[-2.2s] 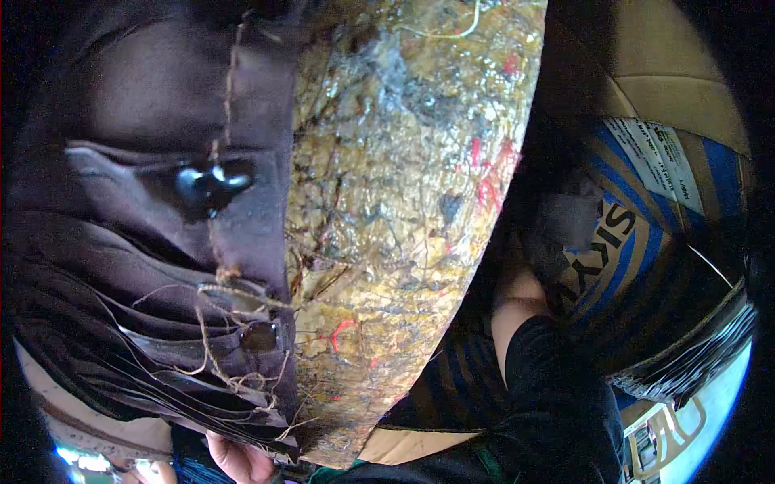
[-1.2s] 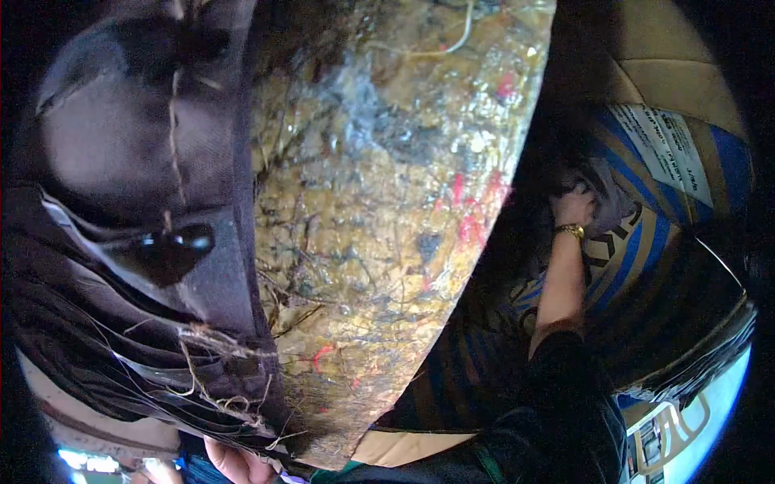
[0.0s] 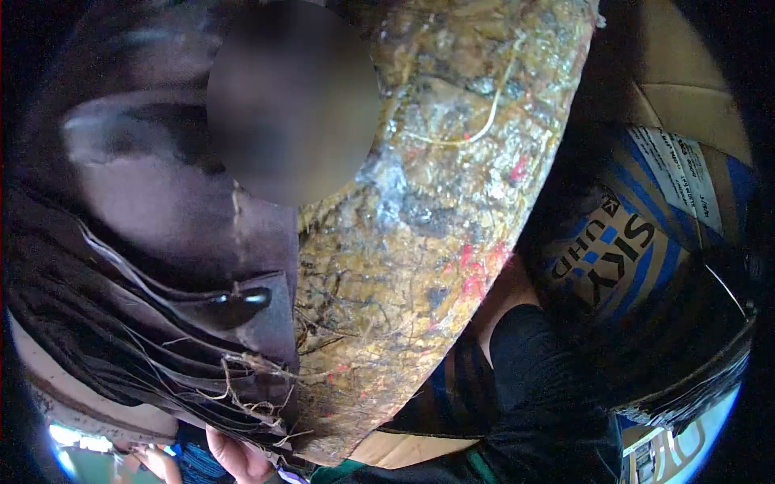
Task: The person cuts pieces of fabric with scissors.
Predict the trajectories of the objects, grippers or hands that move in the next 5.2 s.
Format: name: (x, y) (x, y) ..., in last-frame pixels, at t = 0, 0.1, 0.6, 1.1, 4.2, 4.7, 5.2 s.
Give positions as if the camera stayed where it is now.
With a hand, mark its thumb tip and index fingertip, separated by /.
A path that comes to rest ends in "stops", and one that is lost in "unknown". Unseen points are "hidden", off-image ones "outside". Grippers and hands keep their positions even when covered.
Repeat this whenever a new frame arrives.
bundle of grey fabric pieces: hidden hidden (475, 234) hidden (46, 219) (53, 232) (38, 260)
left hand: (206, 418)/(216, 396) (208, 417)/(216, 394) (188, 421)/(192, 403) (186, 409)/(170, 385) (37, 340)/(36, 346) (53, 346)/(44, 341) (78, 389)/(71, 378)
right hand: (468, 194)/(482, 187) (459, 195)/(472, 187) (460, 211)/(462, 198) unknown

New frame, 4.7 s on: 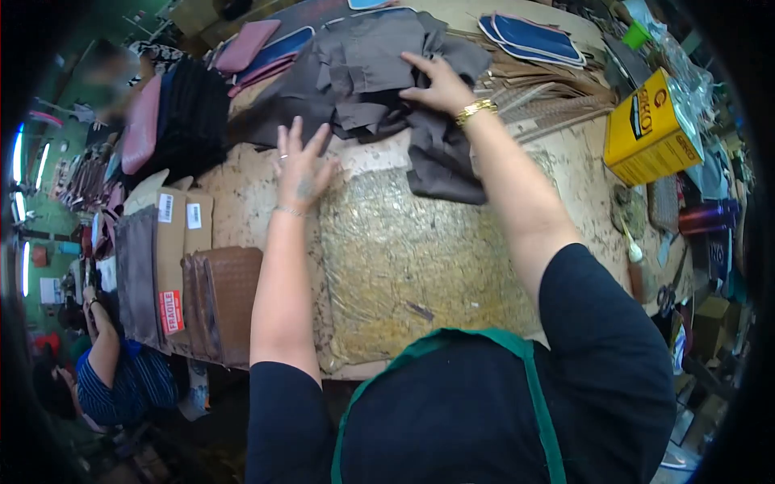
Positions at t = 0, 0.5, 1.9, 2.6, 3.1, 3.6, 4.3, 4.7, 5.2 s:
bundle of grey fabric pieces: (375, 79) (392, 84) (390, 76) stops
rectangular grey fabric piece: hidden hidden (471, 284) (415, 308) stops
large scissors with blue handles: (673, 284) (673, 284) (673, 284) (669, 304) (614, 348) (607, 250) (599, 254) (594, 261) (594, 261)
left hand: (334, 159)/(322, 126) (390, 279)/(377, 250) (396, 302)/(383, 275) (386, 324)/(365, 298) (334, 302)/(309, 274) (295, 296)/(283, 281) (481, 341)/(493, 307) (469, 349)/(472, 304) unknown
right hand: (408, 93)/(409, 52) (463, 200)/(474, 184) (634, 280)/(639, 268) (662, 316)/(661, 315) (595, 353)/(597, 361) (593, 276)/(611, 278) (596, 293)/(598, 288) (588, 307)/(593, 298) (626, 294)/(624, 292)

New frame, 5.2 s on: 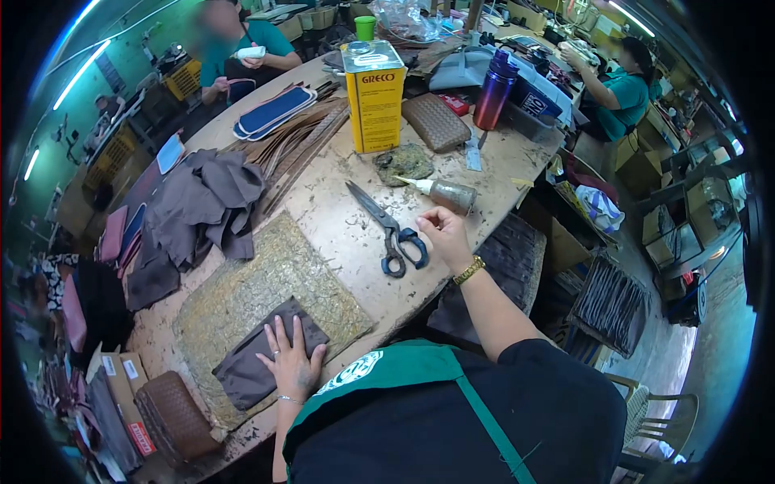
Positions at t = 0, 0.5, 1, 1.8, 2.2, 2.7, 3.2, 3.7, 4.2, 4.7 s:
rectangular grey fabric piece: (269, 353) (269, 353) (269, 353) (269, 353) (269, 353) (269, 353) (266, 349) (268, 345) (301, 298) (301, 310)
right hand: (418, 221)/(419, 221) (415, 223)/(416, 224) (409, 229)/(411, 231) (394, 259)/(396, 248) (394, 259)/(396, 248) (394, 259)/(397, 248) (397, 260)/(398, 249) (408, 252)/(407, 241) stops

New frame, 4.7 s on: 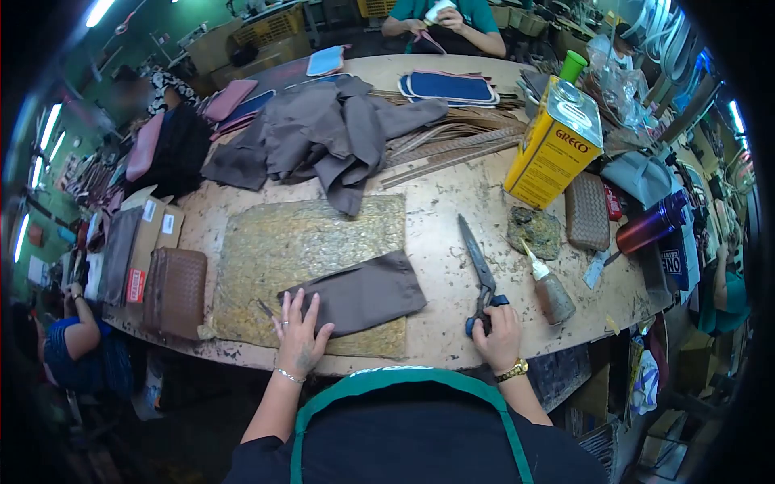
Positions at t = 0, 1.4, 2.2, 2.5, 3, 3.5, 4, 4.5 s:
yellow Greco adhesive can: (553, 145) (553, 145) (655, 161) (654, 399) (635, 415) (691, 338) (691, 319) (696, 312)
left hand: (334, 329)/(319, 299) (283, 298)/(276, 274) (283, 298)/(273, 277) (263, 283)/(265, 273) (262, 309)/(255, 295) (247, 327)/(238, 314) stops
right hand: (481, 321)/(488, 313) (515, 226)/(584, 222) (669, 198)/(723, 204) (643, 433)/(679, 452) (646, 413)/(651, 454) (702, 331)/(706, 376) (703, 311)/(709, 352) (707, 304)/(717, 338)

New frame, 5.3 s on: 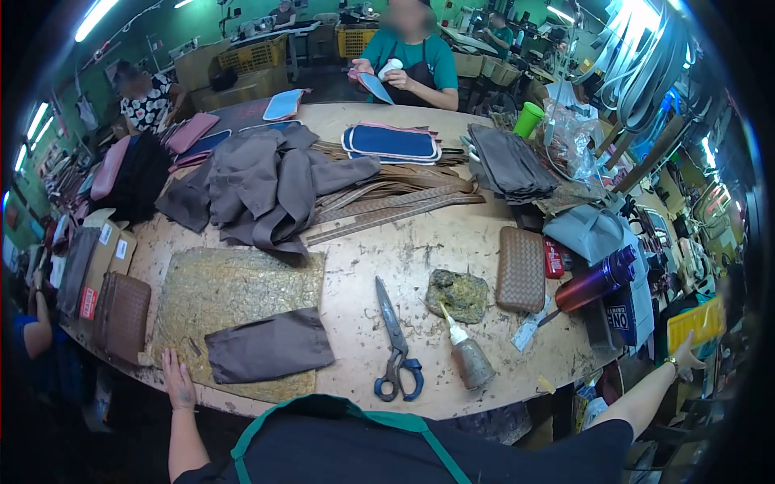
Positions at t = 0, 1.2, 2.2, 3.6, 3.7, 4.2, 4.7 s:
rectangular grey fabric piece: (270, 346) (268, 343) (321, 353) stops
large scissors with blue handles: (398, 345) (378, 424) (376, 459) (366, 453) (367, 452) (360, 451) (357, 453)
yellow Greco adhesive can: (695, 324) (617, 452) stops
left hand: (182, 366)/(173, 351) (271, 366)/(265, 341) (360, 396)/(367, 386) (357, 400)/(363, 395) (357, 400)/(363, 396) (355, 403)/(362, 402) (355, 404)/(362, 403)
right hand: (695, 327)/(704, 365) (363, 451)/(374, 450) outside (354, 471)/(370, 478) (355, 471)/(370, 478) (353, 460)/(360, 467) (350, 458)/(361, 466)

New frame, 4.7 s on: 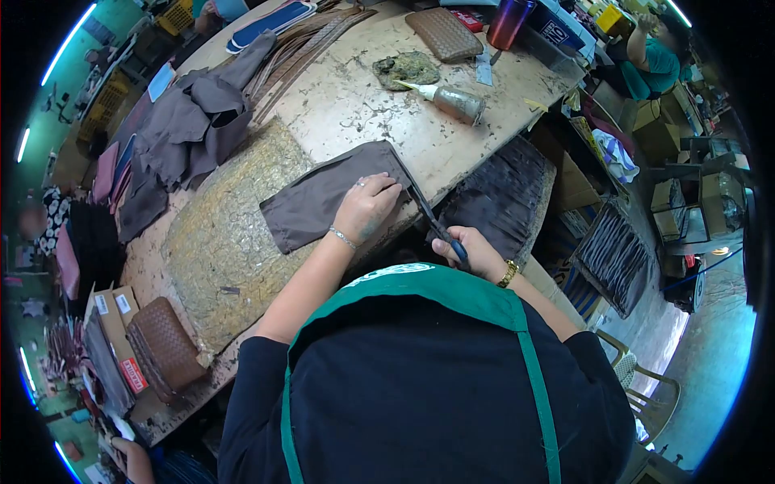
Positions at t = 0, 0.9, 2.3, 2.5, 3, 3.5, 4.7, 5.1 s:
rectangular grey fabric piece: (335, 196) (333, 194) (331, 191) (287, 191) (217, 207) (247, 206) (304, 207) (305, 205)
large scissors with blue handles: (430, 215) (414, 201) (383, 124) (383, 124) (383, 124) (383, 124) (399, 121) (418, 141)
thin grey fabric strip: hidden hidden hidden (392, 157) (407, 201) hidden hidden hidden
left hand: (392, 195)/(397, 187) (392, 198)/(397, 190) (332, 165)/(324, 160) (278, 175)/(271, 171) (196, 200)/(197, 188) (194, 250)/(183, 228) (358, 193)/(356, 188) (353, 194)/(355, 184)
right hand: (430, 242)/(447, 253) (418, 217)/(433, 236) (401, 177)/(402, 156) (406, 187)/(405, 179) (414, 228)/(425, 223) (329, 193)/(313, 177) (416, 150)/(426, 144) (427, 183)/(432, 182)

